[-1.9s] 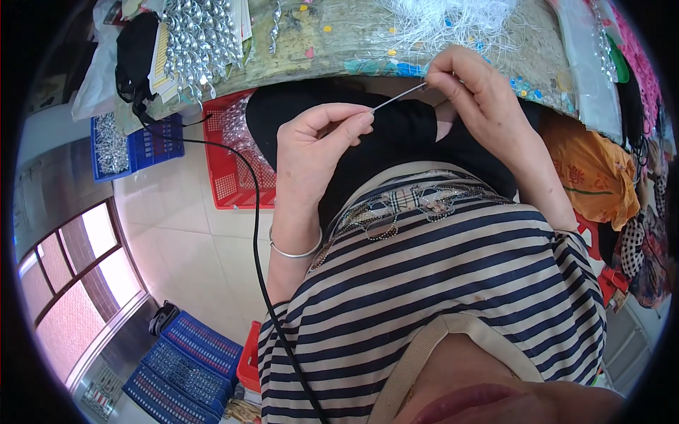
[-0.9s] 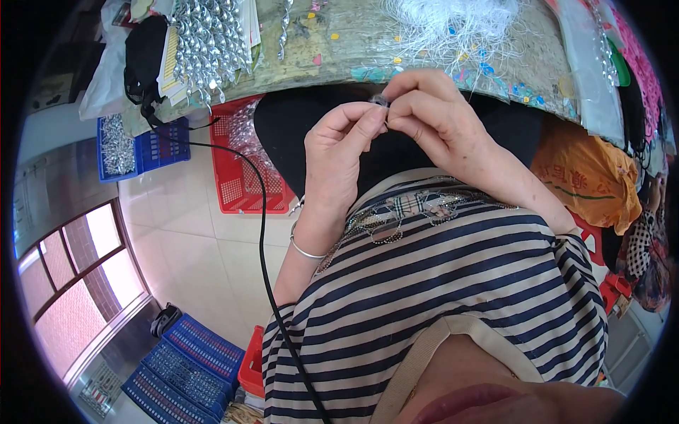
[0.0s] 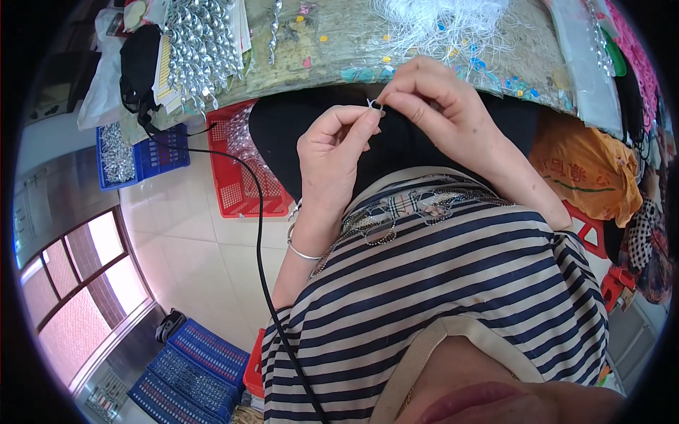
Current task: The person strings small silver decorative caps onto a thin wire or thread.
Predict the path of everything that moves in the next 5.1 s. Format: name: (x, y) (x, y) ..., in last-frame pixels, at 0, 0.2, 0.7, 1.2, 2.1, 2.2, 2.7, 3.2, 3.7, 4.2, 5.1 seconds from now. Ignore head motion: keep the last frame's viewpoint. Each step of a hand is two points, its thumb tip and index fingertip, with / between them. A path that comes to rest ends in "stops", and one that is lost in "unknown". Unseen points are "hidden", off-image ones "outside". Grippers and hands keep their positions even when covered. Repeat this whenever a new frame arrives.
silver twisted ornament: (295, 211) (296, 207) (300, 202) (293, 206) (289, 209) (289, 208) (284, 207) (368, 154) (305, 94) (162, 31) hidden
silver twisted ornament: (276, 24) (276, 24) (276, 24) (276, 24) (276, 24) (276, 24) (276, 24) (276, 24) (276, 24) (276, 24) outside
thin silver thread: (375, 104) (375, 107) (375, 109) (375, 113) (374, 113) (373, 112) (384, 112) (409, 111) hidden hidden hidden
left hand: (375, 116)/(378, 114) (378, 120)/(379, 116) (376, 124)/(375, 115) (368, 122)/(373, 116) (377, 124)/(376, 113) (376, 123)/(376, 112) (372, 130)/(375, 124) (374, 160)/(380, 140) (303, 136)/(301, 111) (177, 48)/(171, 40) (344, 70)/(343, 52)
right hand: (394, 100)/(390, 95) (394, 113)/(389, 105) (390, 112)/(391, 108) (389, 119)/(381, 112) (387, 113)/(378, 108) (387, 113)/(378, 108) (401, 67)/(398, 82) (475, 19)/(468, 30) (459, 11)/(437, 8) (378, 85)/(367, 84) (406, 77)/(396, 60)

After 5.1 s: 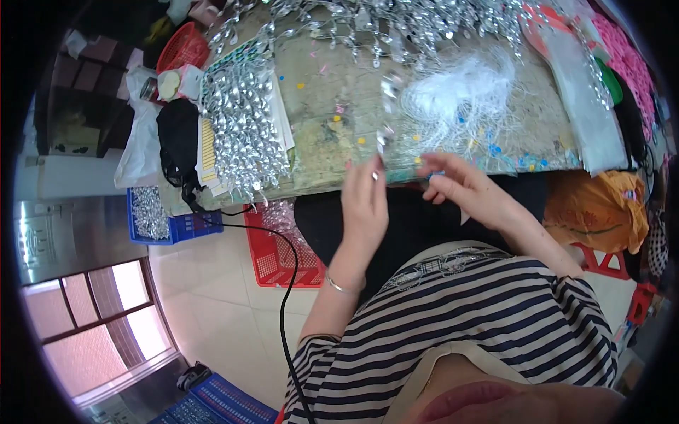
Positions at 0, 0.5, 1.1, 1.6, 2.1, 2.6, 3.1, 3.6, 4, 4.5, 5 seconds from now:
silver twisted ornament: (385, 122) (416, 238) (336, 232) (352, 185) (405, 197) (391, 203) (400, 198) (397, 184) (391, 186) stops
thin silver thread: hidden hidden hidden (378, 59) (421, 205) (430, 204) (424, 200) (422, 174) (414, 171) (405, 174) (400, 176)
left hand: (382, 174)/(379, 157) (433, 188)/(426, 154) (325, 179)/(335, 178) (362, 196)/(371, 194) (413, 209)/(413, 199) (406, 209)/(406, 208) (413, 205)/(414, 202) (397, 199)/(394, 174) (391, 200)/(389, 176) (387, 198)/(387, 177) (391, 202)/(388, 177)
right hand: (435, 182)/(425, 162) (422, 182)/(420, 201) (366, 71)/(366, 67) (378, 59)/(381, 62) (430, 198)/(432, 204) (453, 196)/(447, 182) (437, 201)/(432, 201) (433, 180)/(433, 179) (425, 173)/(426, 172) (415, 178)/(417, 176) (409, 179)/(410, 176)

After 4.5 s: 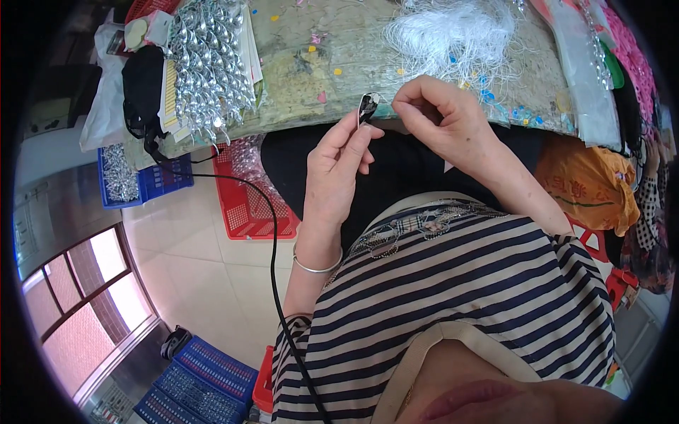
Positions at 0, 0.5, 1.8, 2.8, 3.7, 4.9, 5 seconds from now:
silver twisted ornament: (365, 111) (371, 114) (383, 152) (349, 190) (310, 237) (304, 249) (304, 251)
thin silver thread: (389, 104) (383, 105) (398, 138) (401, 152) (407, 128) (397, 141) (399, 139)
left hand: (366, 130)/(367, 109) (371, 135)/(369, 108) (383, 172)/(386, 143) (350, 170)/(354, 164) (388, 149)/(393, 144) (395, 154)/(401, 147) (393, 146)/(399, 137)
right hand: (400, 109)/(403, 106) (393, 110)/(394, 107) (398, 116)/(394, 127) (453, 119)/(453, 131) (427, 105)/(417, 109) (406, 132)/(399, 130) (406, 128)/(400, 126)

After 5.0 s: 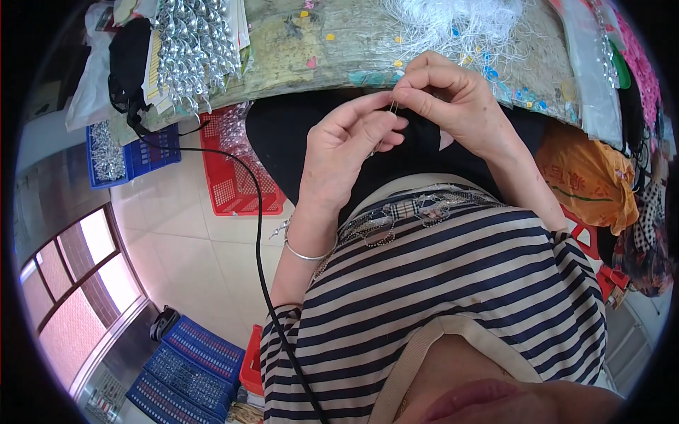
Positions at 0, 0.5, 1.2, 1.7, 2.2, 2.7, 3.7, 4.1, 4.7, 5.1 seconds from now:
silver twisted ornament: (284, 227) (289, 222) (285, 229) (292, 213) (297, 201) (290, 198) (285, 206) (290, 207) (315, 204) (316, 225)
thin silver thread: (394, 107) (396, 102) (387, 122) (400, 137) (410, 141) (408, 138) (406, 139) (406, 142) (429, 145) (449, 133)
left hand: (387, 114)/(393, 106) (388, 112)/(391, 106) (387, 124)/(393, 127) (384, 147)/(385, 144) (402, 147)/(401, 147) (399, 142)/(398, 143) (396, 142)/(394, 142) (398, 144)/(397, 143) (411, 145)/(411, 144) (413, 137)/(417, 131)
right hand: (403, 95)/(395, 93) (418, 86)/(402, 88) (404, 118)/(405, 117) (409, 132)/(411, 131) (414, 131)/(416, 132) (415, 133)/(415, 133) (413, 134)/(412, 136) (413, 139)/(414, 138) (450, 142)/(446, 143) (486, 122)/(479, 135)

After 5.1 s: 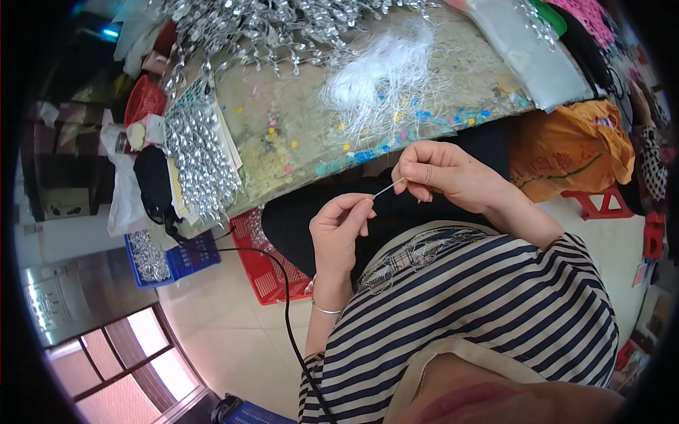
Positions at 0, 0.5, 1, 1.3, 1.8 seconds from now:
thin silver thread: (386, 189) (354, 183) (343, 188) (345, 187) (354, 190)
left hand: (366, 202)/(368, 196) (352, 196)/(352, 187) (340, 197)/(346, 190) (345, 197)/(348, 191) (350, 201)/(355, 200)
right hand: (403, 168)/(404, 181) (364, 193)/(365, 185) (358, 206)/(355, 200) (363, 191)/(364, 188) (357, 186)/(360, 188)

